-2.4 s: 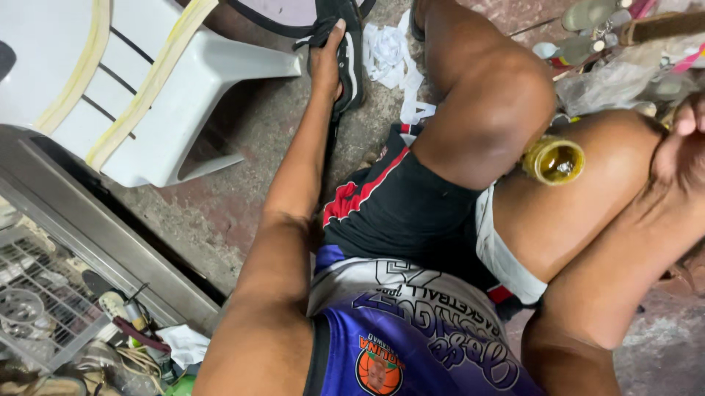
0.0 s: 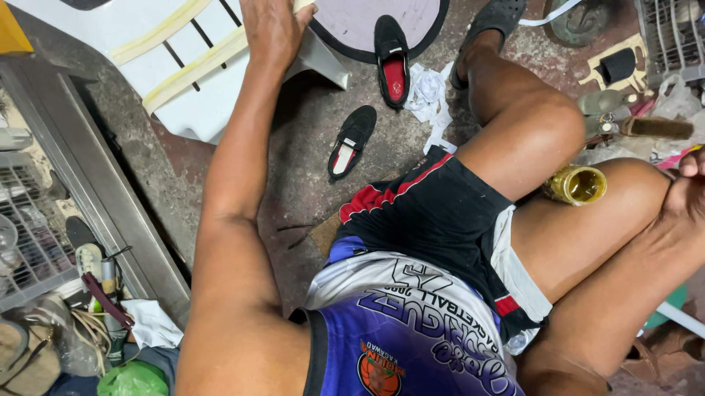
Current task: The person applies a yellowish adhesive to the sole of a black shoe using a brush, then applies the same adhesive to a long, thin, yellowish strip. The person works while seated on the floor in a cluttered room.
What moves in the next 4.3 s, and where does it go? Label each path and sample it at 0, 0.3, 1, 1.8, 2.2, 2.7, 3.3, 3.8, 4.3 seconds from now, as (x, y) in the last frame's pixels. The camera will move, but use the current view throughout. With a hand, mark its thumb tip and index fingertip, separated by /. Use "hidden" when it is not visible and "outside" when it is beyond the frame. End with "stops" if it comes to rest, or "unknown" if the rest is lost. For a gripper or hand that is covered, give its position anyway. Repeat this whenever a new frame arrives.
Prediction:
long yellowish strip: hidden hidden (318, 60) (367, 61) (487, 7) (534, 57) (525, 65) (485, 65) (500, 77)
teal-handled toothbrush: hidden hidden (500, 15) (596, 126) (601, 191) (595, 179) (551, 174) (637, 227) hidden

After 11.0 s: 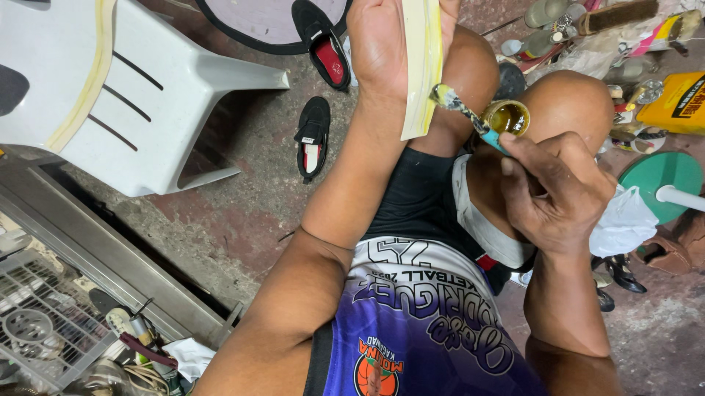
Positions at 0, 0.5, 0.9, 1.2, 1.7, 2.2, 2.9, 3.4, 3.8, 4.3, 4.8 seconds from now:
long yellowish strip: hidden (423, 34) (424, 41) (413, 46) (391, 44) (403, 22) (423, 19) (416, 32) (413, 33) (418, 36) (390, 12)
teal-handled toothbrush: (487, 133) (488, 120) (483, 97) (589, 91) (584, 118) (579, 141) (483, 102) (492, 84) (472, 112) (470, 49) (504, 57)
right hand: (507, 154)/(513, 139) (508, 141)/(508, 123) (505, 123)/(500, 101) (591, 133)/(598, 101) (534, 147)/(547, 155) (605, 171)/(618, 147) (496, 133)/(500, 114) (506, 121)/(513, 99) (493, 137)/(487, 121) (492, 87)/(494, 50) (509, 101)/(502, 78)

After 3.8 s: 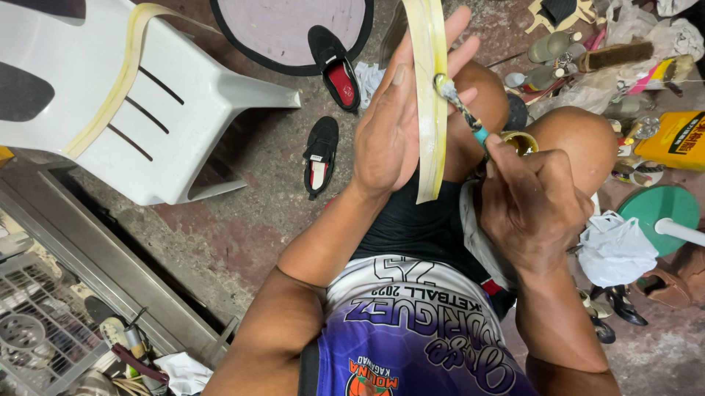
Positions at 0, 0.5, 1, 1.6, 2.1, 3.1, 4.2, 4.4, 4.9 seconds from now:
long yellowish strip: (428, 55) (434, 58) (408, 34) (361, 3) (365, 9) (330, 50) (345, 34) (345, 42) (355, 44)
teal-handled toothbrush: (479, 132) (482, 73) (513, 83) (460, 104) (432, 77) (600, 112) (441, 104) (420, 100) (391, 45)
left hand: (396, 67)/(427, 20) (399, 93)/(429, 44) (378, 28)/(408, 2) (269, 9)/outside (299, 51)/outside (287, 31)/(319, 13) (261, 53)/outside (266, 65)/(329, 2) (295, 91)/(352, 24)
right hand: (498, 157)/(494, 141) (500, 110)/(505, 76) (516, 124)/(510, 102) (474, 132)/(477, 102) (451, 105)/(447, 76) (614, 151)/(627, 122) (459, 128)/(460, 104) (441, 128)/(437, 103) (426, 84)/(414, 52)

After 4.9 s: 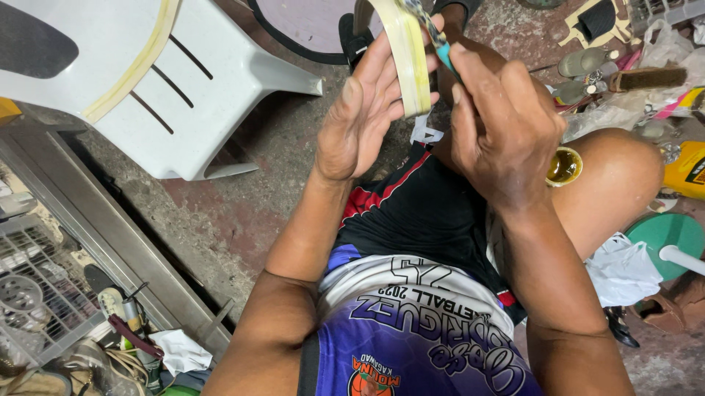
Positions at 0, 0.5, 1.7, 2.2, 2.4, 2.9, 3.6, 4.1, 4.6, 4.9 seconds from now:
long yellowish strip: (407, 46) (398, 49) (365, 69) (373, 68) (390, 71) (393, 75) (402, 82) (411, 90) (376, 76) (375, 75)
teal-handled toothbrush: (443, 51) (461, 127) (611, 208) (615, 189) (502, 160) (460, 145) (450, 120) (449, 84) (635, 196) (588, 182)
left hand: (344, 87)/(403, 25) (315, 52)/(388, 11) (314, 54)/(361, 23) (289, 58)/(367, 19) (303, 54)/(382, 16) (298, 42)/(386, 6) (323, 73)/(393, 27) (342, 95)/(408, 50) (306, 63)/(374, 45) (304, 67)/(372, 43)
right hand: (471, 94)/(466, 61) (477, 156)/(477, 127) (630, 238)/(638, 232) (607, 206)/(600, 185) (526, 183)/(534, 164) (478, 173)/(476, 147) (467, 145)/(464, 118) (472, 121)/(469, 92) (636, 222)/(648, 201) (592, 183)/(608, 200)

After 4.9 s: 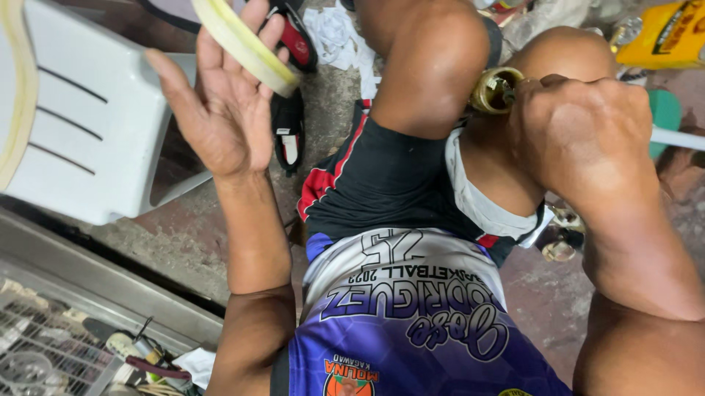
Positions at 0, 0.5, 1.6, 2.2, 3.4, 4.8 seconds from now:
long yellowish strip: (242, 44) (255, 50) (270, 62) (268, 65) (275, 62) (274, 68)
teal-handled toothbrush: (513, 95) (510, 96) (327, 69) (370, 114) (361, 67) (312, 62)
left hand: (144, 64)/(225, 6) (130, 62)/outside (164, 75)/(244, 2) (149, 70)/(236, 2) (195, 60)/(270, 21) (201, 73)/(273, 27)
right hand: (516, 96)/(539, 109) (528, 126)/(524, 94) (360, 92)/(340, 64) (394, 130)/(381, 110) (393, 93)/(381, 62) (355, 85)/(331, 61)

